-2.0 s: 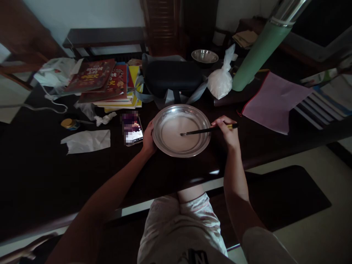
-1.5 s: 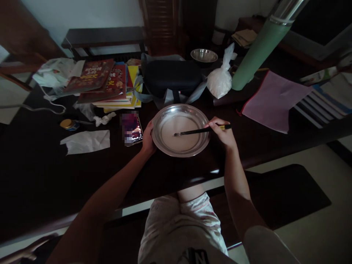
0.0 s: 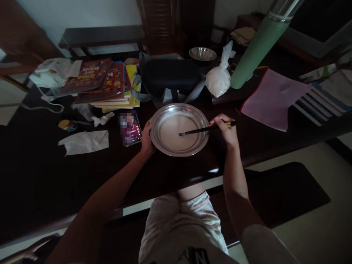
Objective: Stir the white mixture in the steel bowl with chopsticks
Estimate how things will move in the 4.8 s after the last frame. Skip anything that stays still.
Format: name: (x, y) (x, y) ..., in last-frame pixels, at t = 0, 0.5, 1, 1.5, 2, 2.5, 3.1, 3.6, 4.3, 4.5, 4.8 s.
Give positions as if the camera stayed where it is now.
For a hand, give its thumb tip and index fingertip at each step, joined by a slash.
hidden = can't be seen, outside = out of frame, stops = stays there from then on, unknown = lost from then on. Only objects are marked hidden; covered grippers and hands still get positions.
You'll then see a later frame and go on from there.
pair of black chopsticks: (208, 128) (202, 128) (207, 130) (201, 128) (207, 129) (201, 128) (203, 130) (206, 126) (207, 127) (201, 129) (202, 130)

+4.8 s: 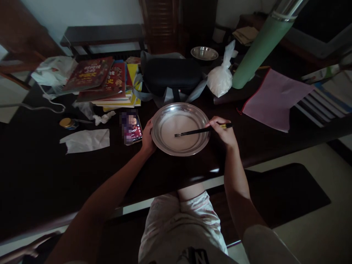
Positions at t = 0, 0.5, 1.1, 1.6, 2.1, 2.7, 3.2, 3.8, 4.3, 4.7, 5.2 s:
pair of black chopsticks: (203, 130) (208, 127) (205, 126) (208, 130) (205, 126) (203, 129) (208, 130) (209, 126) (206, 130) (203, 128) (211, 127)
right hand: (210, 121)/(207, 127) (213, 118)/(209, 125) (211, 120)/(208, 126) (213, 119)/(209, 125) (212, 120)/(209, 126) (209, 122)/(207, 128) (212, 119)/(209, 126) (215, 116)/(211, 123) (213, 119)/(209, 125) (211, 120)/(208, 126) (218, 115)/(212, 122)

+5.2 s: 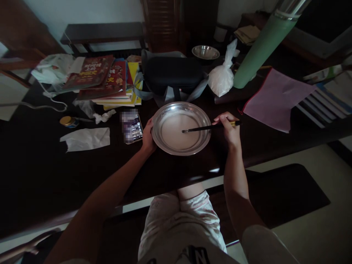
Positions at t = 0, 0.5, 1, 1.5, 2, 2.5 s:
pair of black chopsticks: (211, 127) (205, 125) (210, 128) (203, 127) (210, 128) (204, 128)
right hand: (218, 115)/(213, 121) (212, 119)/(209, 125) (216, 116)/(212, 123) (210, 120)/(208, 126) (216, 116)/(212, 123) (211, 120)/(208, 126)

